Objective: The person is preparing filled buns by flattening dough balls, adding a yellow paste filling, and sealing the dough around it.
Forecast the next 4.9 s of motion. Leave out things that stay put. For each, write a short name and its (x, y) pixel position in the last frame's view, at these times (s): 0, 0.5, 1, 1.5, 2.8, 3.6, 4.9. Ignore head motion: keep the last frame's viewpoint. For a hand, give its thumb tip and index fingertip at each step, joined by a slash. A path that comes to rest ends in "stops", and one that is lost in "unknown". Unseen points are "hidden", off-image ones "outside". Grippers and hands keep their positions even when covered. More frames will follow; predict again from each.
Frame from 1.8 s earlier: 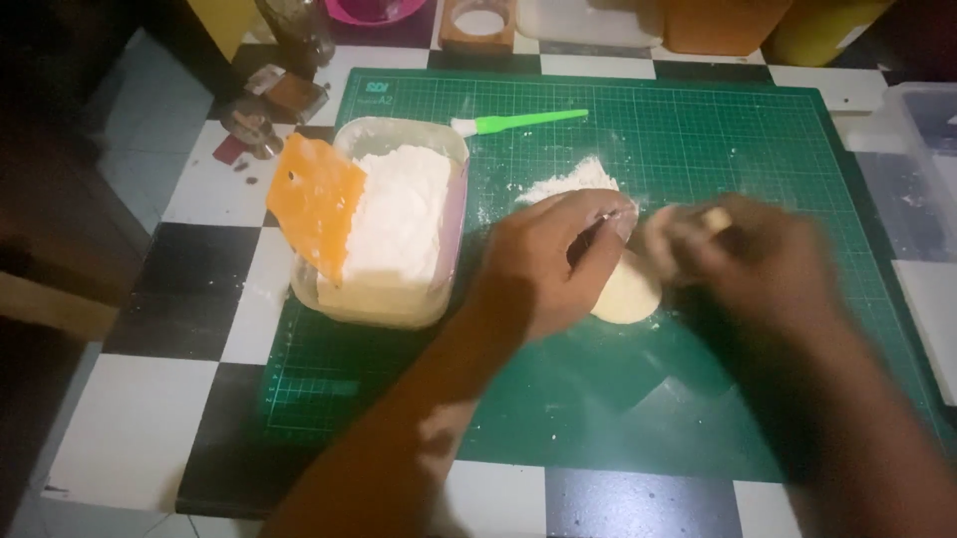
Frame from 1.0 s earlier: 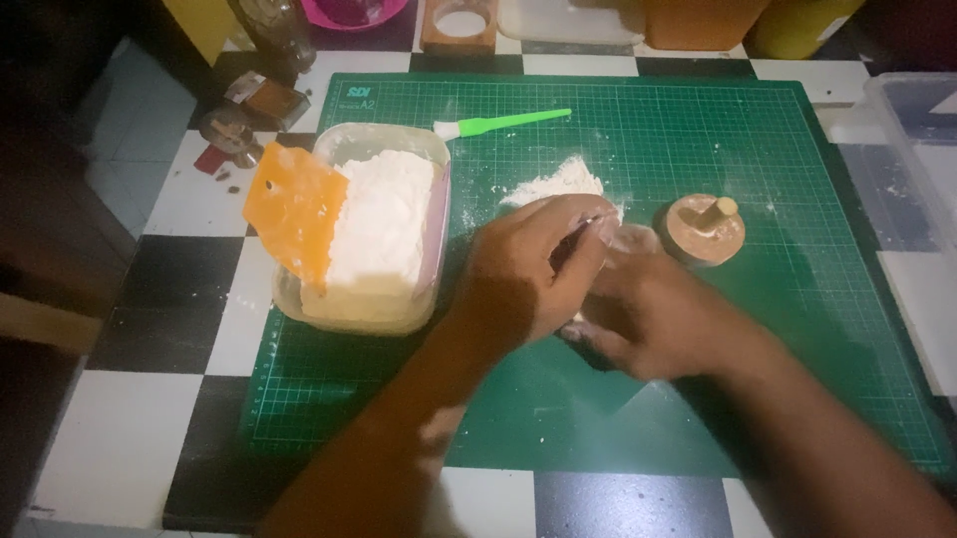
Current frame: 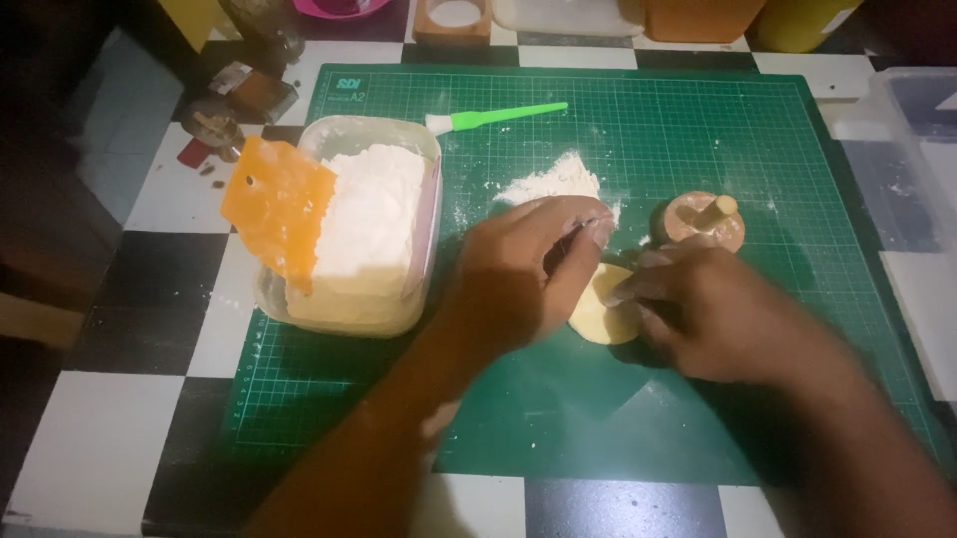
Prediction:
flattened dough disc: (606, 305) (604, 306) (607, 299) (606, 296) (593, 314) (596, 286) (602, 291)
right hand: (635, 314)/(633, 325) (615, 336)/(636, 346) (620, 326)/(633, 336) (624, 323)/(602, 299) (623, 324)/(613, 321) (624, 319)/(602, 298) (625, 310)/(603, 304)

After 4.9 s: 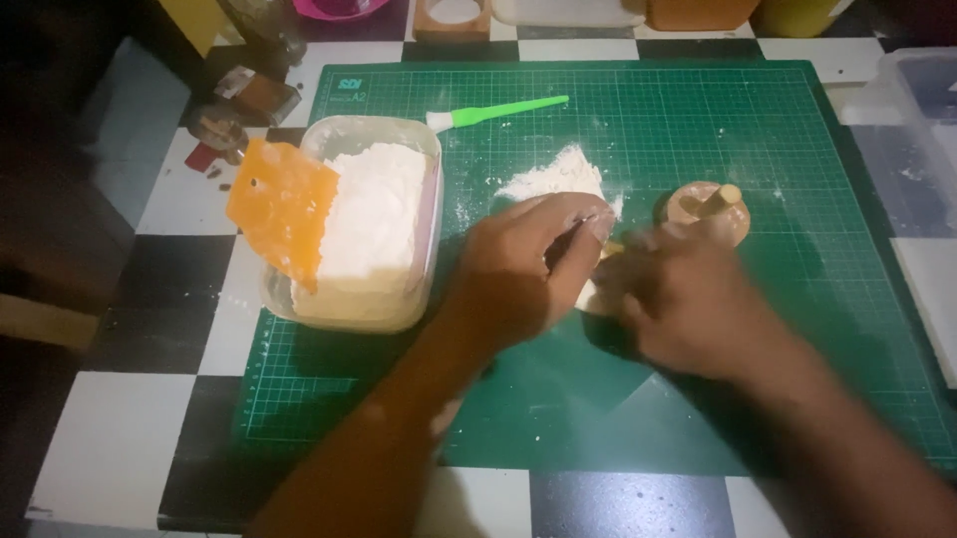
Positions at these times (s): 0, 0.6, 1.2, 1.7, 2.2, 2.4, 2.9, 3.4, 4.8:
round wooden dough press: (707, 214) (707, 214) (707, 214) (707, 214) (707, 214) (707, 214) (707, 214) (707, 214) (670, 226)
flattened dough disc: (603, 284) (602, 291) (601, 298) (602, 296) (616, 261) (608, 288) (599, 291) (599, 281) (611, 285)
right hand: (627, 302)/(605, 298) (625, 302)/(608, 294) (631, 302)/(610, 300) (615, 270)/(618, 276) (648, 283)/(640, 274) (639, 325)/(621, 299) (641, 330)/(638, 328) (642, 335)/(607, 306) (674, 226)/(671, 223)

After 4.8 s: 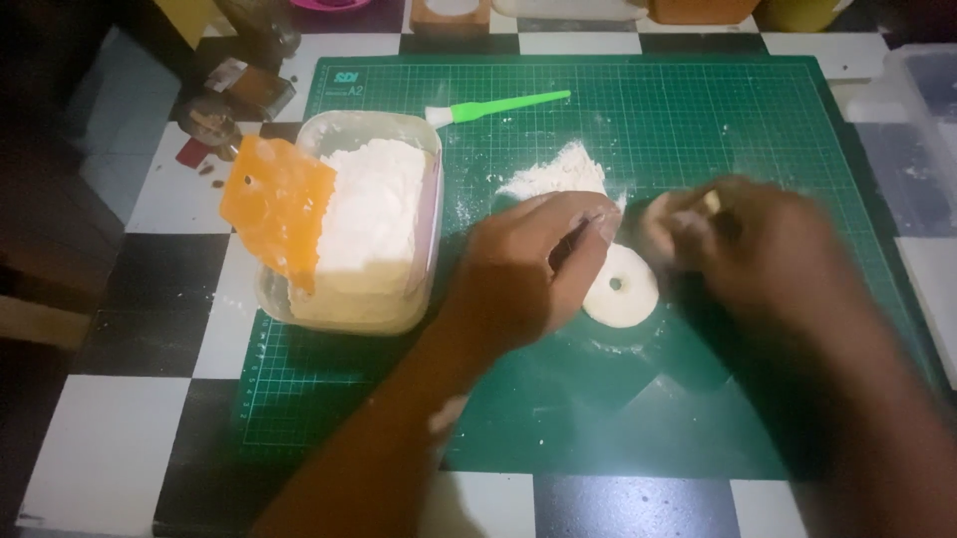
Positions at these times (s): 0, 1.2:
right hand: (681, 223)/(678, 220) (691, 235)/(707, 208)

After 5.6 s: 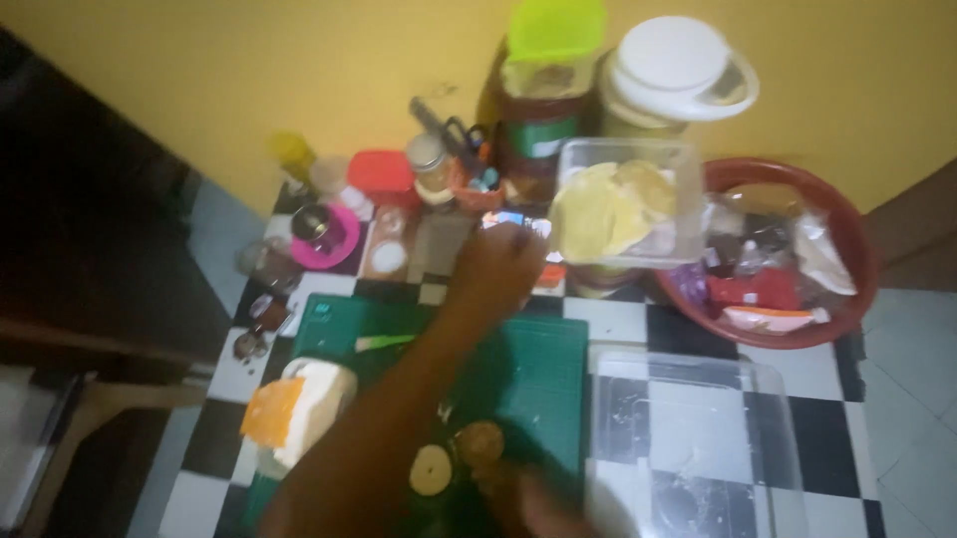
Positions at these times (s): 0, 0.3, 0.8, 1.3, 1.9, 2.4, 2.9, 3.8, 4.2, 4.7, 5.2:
flattened dough disc: (431, 469) (431, 469) (431, 469) (426, 481) (407, 501) (400, 500) (390, 501) (384, 495) (385, 481) (390, 493) (406, 496)
round yellow liner with tab: hidden (435, 384) (369, 427) (372, 451) (393, 463) (403, 498) (399, 499) (382, 499) (382, 486) (386, 496) (403, 500)
left hand: (540, 240)/(532, 253) (397, 404)/(402, 420) (335, 452)/(347, 450) (336, 464)/(343, 447) (360, 486)/(370, 458) (366, 521)/(385, 479) (375, 508)/(386, 475) (370, 484)/(384, 465) (365, 472)/(376, 457) (374, 498)/(383, 460) (382, 486)/(402, 467)

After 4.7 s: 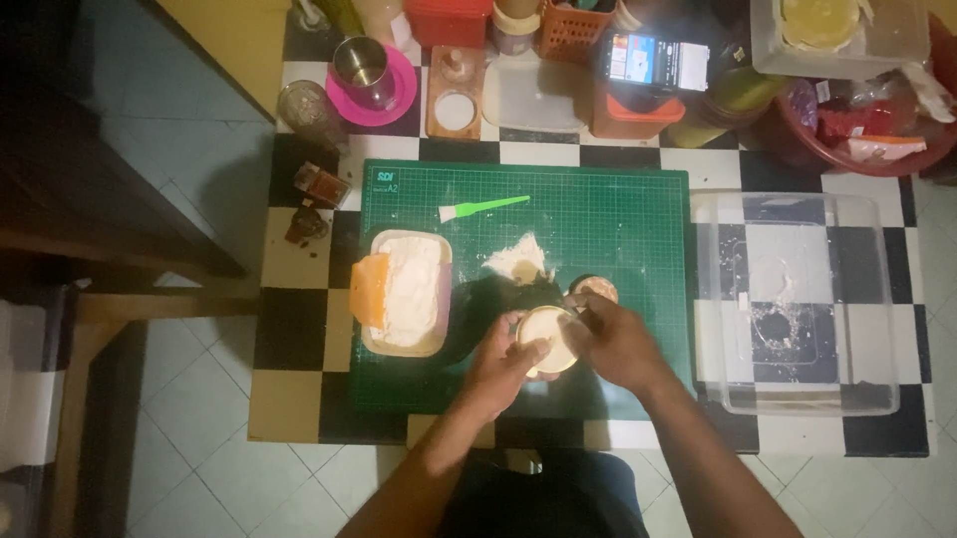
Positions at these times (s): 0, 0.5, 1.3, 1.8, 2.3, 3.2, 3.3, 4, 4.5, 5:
flattened dough disc: (547, 339) (567, 339) (771, 364) (755, 361) (743, 364) (729, 363) stops
round yellow liner with tab: (547, 342) (566, 342) (761, 366) (750, 364) (740, 366) (730, 366) stops
orange dough scraper: (369, 290) (369, 290) (369, 290) (369, 290) (369, 290) (369, 290) (369, 290) (374, 253) (362, 288) (372, 284)
purple dough scraper: (443, 296) (443, 296) (443, 296) (443, 296) (443, 296) hidden hidden (444, 252) (439, 294) (427, 302)
left hand: (544, 343)/(523, 314) (544, 332)/(543, 318) (748, 345)/(741, 343) (722, 372)/(704, 352) (730, 383)/(720, 364) (550, 367)/(536, 348) (472, 347)/(461, 333) (367, 288)/(365, 268) (358, 316)/(353, 297) (365, 317)/(364, 293)
right hand: (562, 324)/(567, 305) (585, 332)/(588, 313) (827, 349)/(799, 339) (785, 339)/(766, 330) (769, 337)/(755, 330) (671, 285)/(663, 281) (594, 297)/(590, 289) (432, 263)/(441, 260) (429, 297)/(438, 294) (419, 301)/(430, 307)

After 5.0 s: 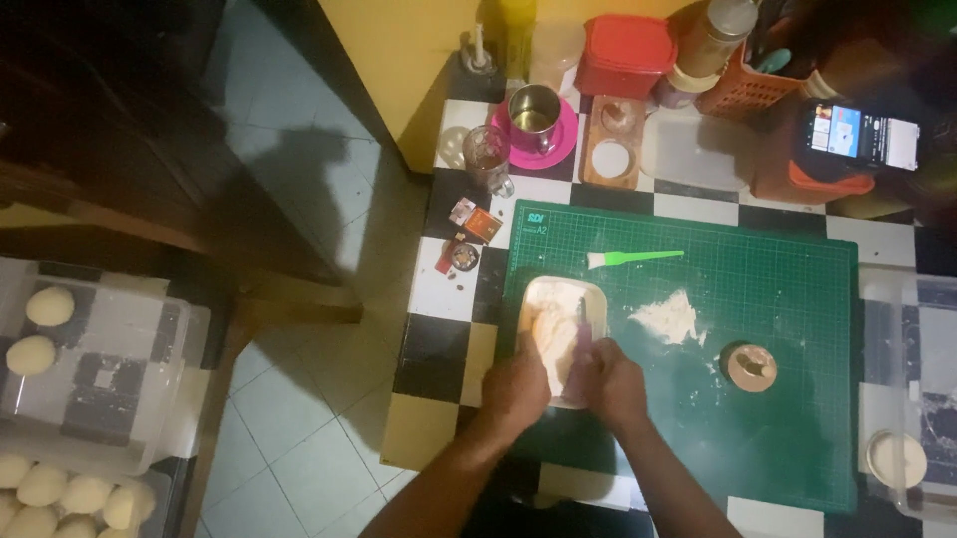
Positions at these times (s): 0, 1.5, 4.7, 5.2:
orange dough scraper: (540, 335) (526, 318) (520, 325) (520, 325)
purple dough scraper: (582, 356) (598, 336) (452, 366) hidden
round dough ball: (30, 356) (30, 356) (318, 308) (555, 346)
left hand: (539, 371)/(533, 343) (526, 340)/(507, 319) unknown
right hand: (582, 357)/(588, 362) (612, 338)/(620, 329) (313, 328)/(318, 287) (553, 361)/(560, 332)

